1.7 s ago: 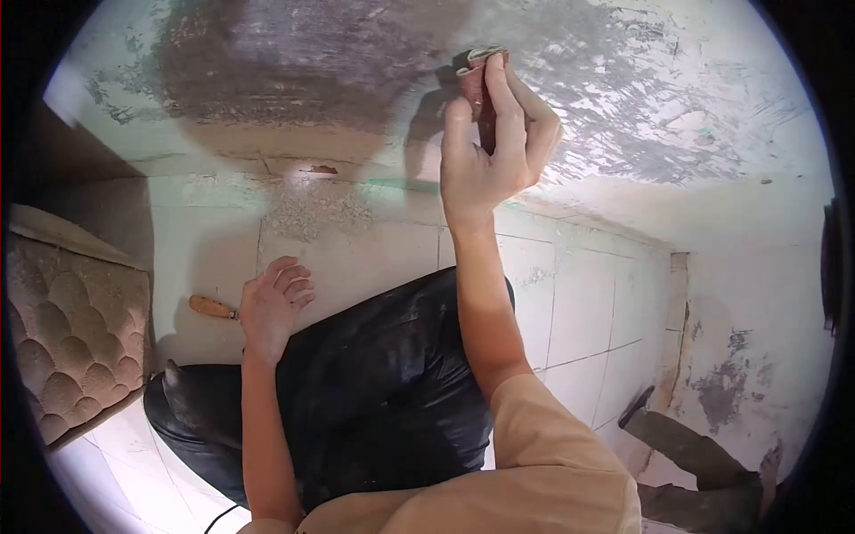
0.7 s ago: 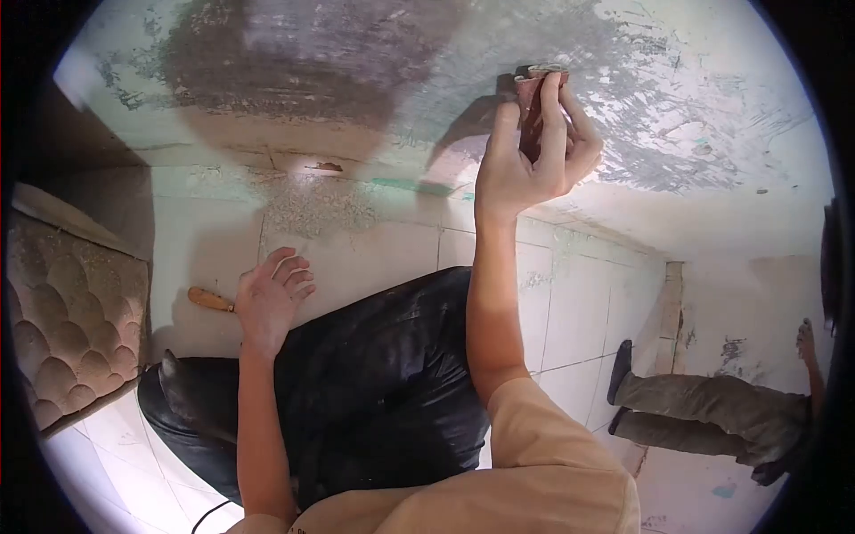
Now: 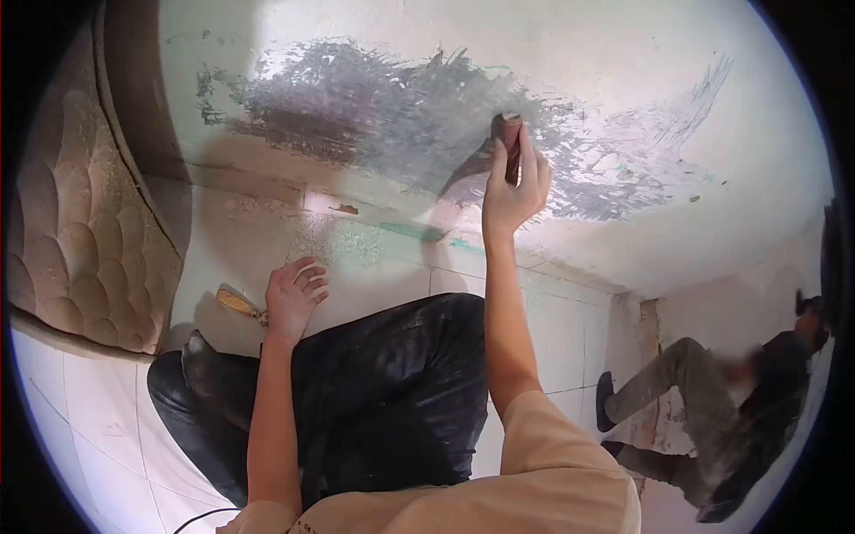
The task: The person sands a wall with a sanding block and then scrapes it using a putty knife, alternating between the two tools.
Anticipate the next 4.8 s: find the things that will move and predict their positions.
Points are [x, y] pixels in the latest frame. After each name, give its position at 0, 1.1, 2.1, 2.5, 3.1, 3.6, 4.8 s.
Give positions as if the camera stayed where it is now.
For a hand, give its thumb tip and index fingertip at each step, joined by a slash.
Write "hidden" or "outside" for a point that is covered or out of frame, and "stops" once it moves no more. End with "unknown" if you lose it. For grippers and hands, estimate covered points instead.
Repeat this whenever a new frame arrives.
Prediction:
folded reddish-brown sandpaper block: [509, 140] [510, 134] [518, 128] [526, 115] [291, 284] [216, 295] [265, 276]
putty knife with wooden handle: [250, 310] [250, 310] [250, 310] [250, 310] [250, 310] [294, 311] [372, 175]
left hand: [285, 263]/[312, 260] [274, 261]/[299, 256] [271, 262]/[296, 260] [271, 262]/[297, 261] [293, 262]/[308, 256] [188, 278]/[207, 271] [253, 251]/[269, 254]
right hand: [503, 145]/[523, 130] [500, 138]/[524, 127] [509, 132]/[533, 120] [512, 119]/[539, 108] [295, 287]/[290, 257] [237, 302]/[240, 298] [378, 175]/[382, 193]

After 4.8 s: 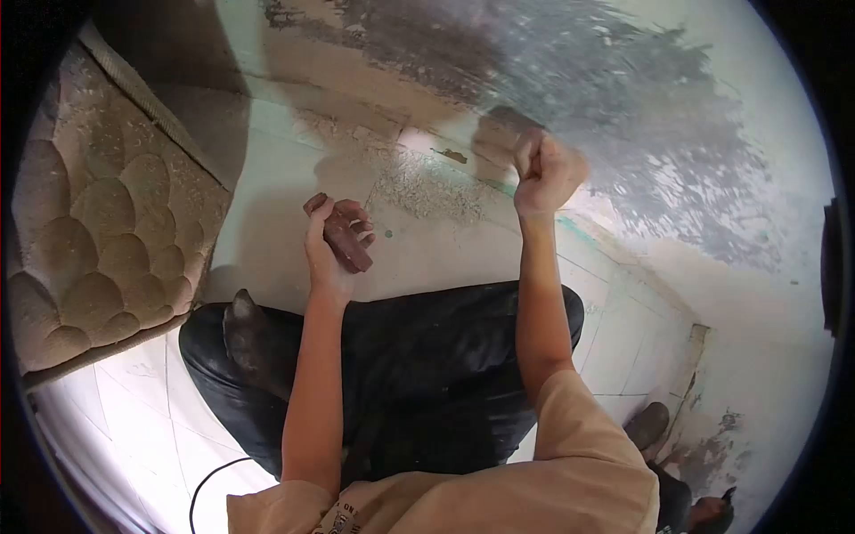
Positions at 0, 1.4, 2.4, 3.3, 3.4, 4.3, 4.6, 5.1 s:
folded reddish-brown sandpaper block: [341, 236] [342, 234] [356, 233] [341, 224] [333, 209] hidden hidden hidden
putty knife with wooden handle: [524, 144] [502, 159] [523, 158] [527, 174] [532, 154] [508, 168] [503, 173] [510, 165]
left hand: [327, 202]/[349, 207] [331, 202]/[354, 208] [344, 200]/[355, 207] [336, 210]/[337, 218] [337, 206]/[346, 209] [357, 240]/[343, 215] [356, 232]/[340, 212] [323, 267]/[332, 241]
right hand: [539, 152]/[535, 176] [463, 234]/[478, 236] [436, 215]/[459, 217] [442, 244]/[470, 238] [434, 211]/[456, 205] [423, 207]/[445, 205] [423, 235]/[449, 227] [419, 244]/[450, 229]

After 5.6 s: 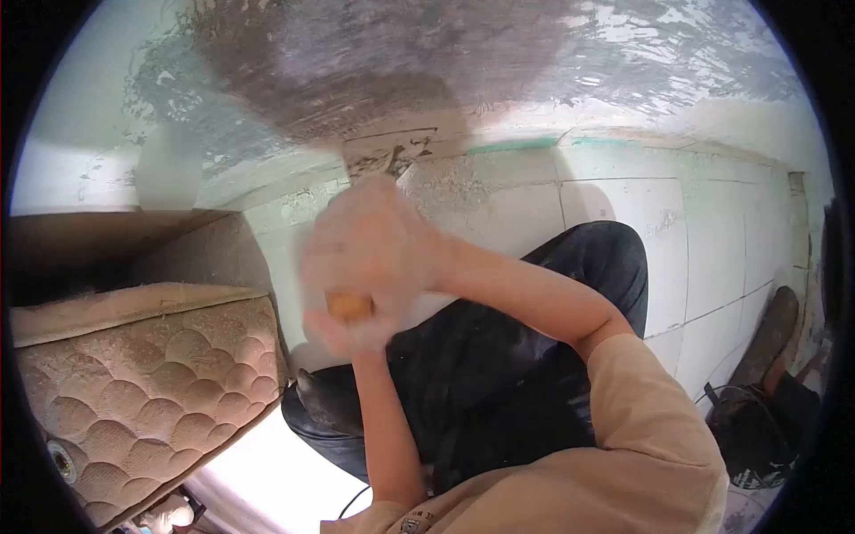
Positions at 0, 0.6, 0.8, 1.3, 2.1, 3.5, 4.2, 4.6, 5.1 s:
folded reddish-brown sandpaper block: hidden hidden [323, 282] [347, 292] [252, 260] [245, 264] stops
putty knife with wooden handle: [385, 170] [361, 195] [367, 174] [317, 258] [190, 255] [177, 273] [162, 278] [162, 273] [163, 266]
left hand: [377, 268]/[354, 256] [331, 280]/[343, 273] [323, 276]/[341, 261] [320, 267]/[339, 263] [239, 237]/[254, 243] [229, 243]/[245, 249] stops
right hand: [329, 287]/[343, 266] [319, 286]/[351, 256] [320, 290]/[349, 262] [299, 308]/[315, 284] [203, 319]/[232, 320] [192, 330]/[214, 307] [173, 329]/[200, 310] [170, 311]/[195, 289] [176, 297]/[191, 284]

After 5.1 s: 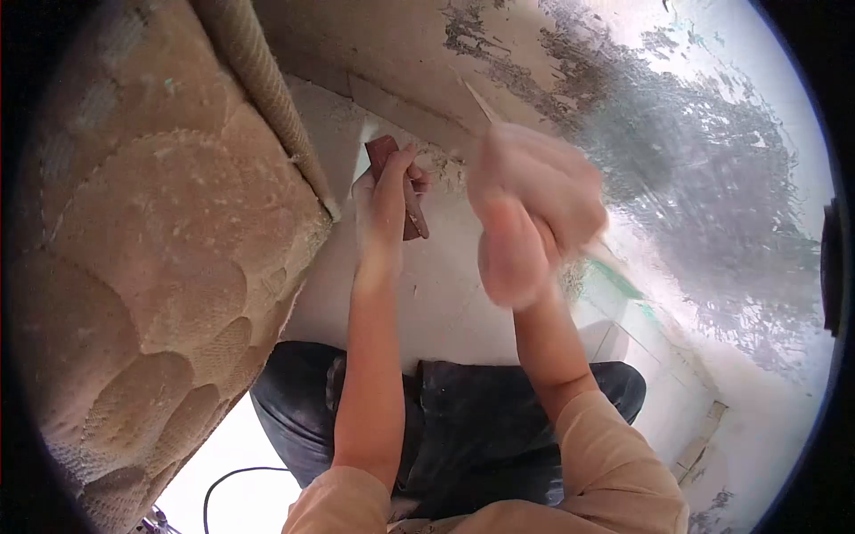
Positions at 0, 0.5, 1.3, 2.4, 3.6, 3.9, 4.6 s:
folded reddish-brown sandpaper block: [399, 188] [392, 151] [383, 139] [412, 231] [380, 171] [373, 158] [404, 210]
putty knife with wooden handle: [492, 120] [498, 112] [473, 102] [399, 150] [431, 174] [427, 228] [574, 372]
left hand: [410, 149]/[413, 175] [398, 164]/[411, 177] [367, 168]/[409, 141] [340, 141]/[381, 136] [373, 137]/[390, 149] [389, 153]/[400, 168] [417, 178]/[416, 187]
right hand: [478, 195]/[495, 202] [427, 229]/[474, 223] [360, 240]/[417, 221] [344, 153]/[377, 147] [390, 170]/[443, 175] [364, 226]/[419, 222] [591, 366]/[596, 367]

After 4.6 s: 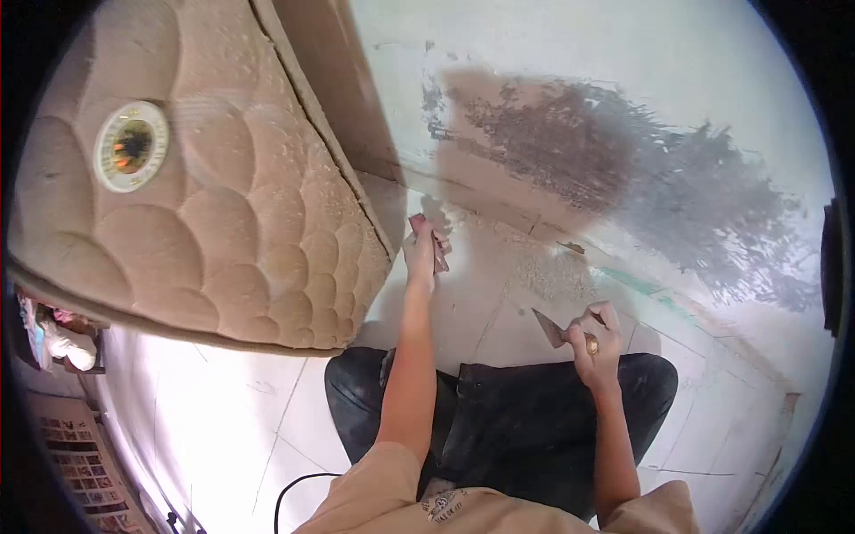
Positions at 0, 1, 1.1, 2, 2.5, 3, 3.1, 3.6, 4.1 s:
folded reddish-brown sandpaper block: [429, 243] [470, 344] [469, 343] [459, 341] [442, 336] [447, 328] stops
putty knife with wooden handle: [562, 334] [566, 369] [557, 369] [559, 383] [535, 217] [421, 132] [410, 138] [430, 122] [426, 105]
left hand: [433, 221]/[435, 228] [482, 322]/[483, 335] [480, 321]/[480, 334] [468, 318]/[472, 335] [444, 313]/[456, 324] [450, 306]/[460, 311] [445, 305]/[455, 308] stops
right hand: [573, 325]/[582, 329] [568, 369]/[574, 365] [557, 379]/[563, 373] [559, 394]/[569, 385] [549, 250]/[551, 227] [435, 146]/[441, 139] [408, 144]/[410, 130] [445, 147]/[446, 129] [438, 132]/[442, 108]

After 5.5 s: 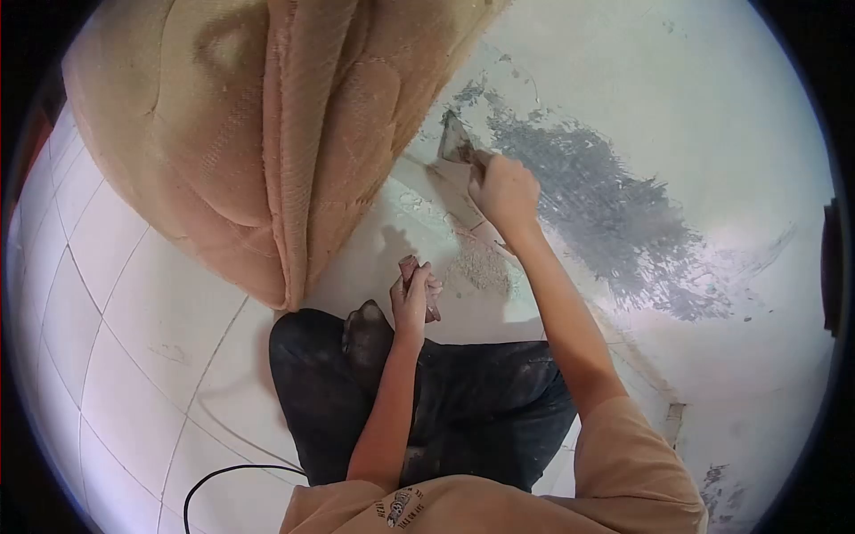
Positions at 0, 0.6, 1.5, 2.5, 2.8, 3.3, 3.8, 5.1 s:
putty knife with wooden handle: [465, 150] [445, 140] [442, 143] [445, 139] [444, 147] [466, 164] [442, 147] [461, 159]
right hand: [477, 175]/[484, 173] [448, 158]/[457, 156] [443, 162]/[452, 162] [442, 160]/[461, 161] [451, 163]/[458, 167] [474, 183]/[464, 182] [451, 154]/[444, 155] [465, 163]/[461, 163]

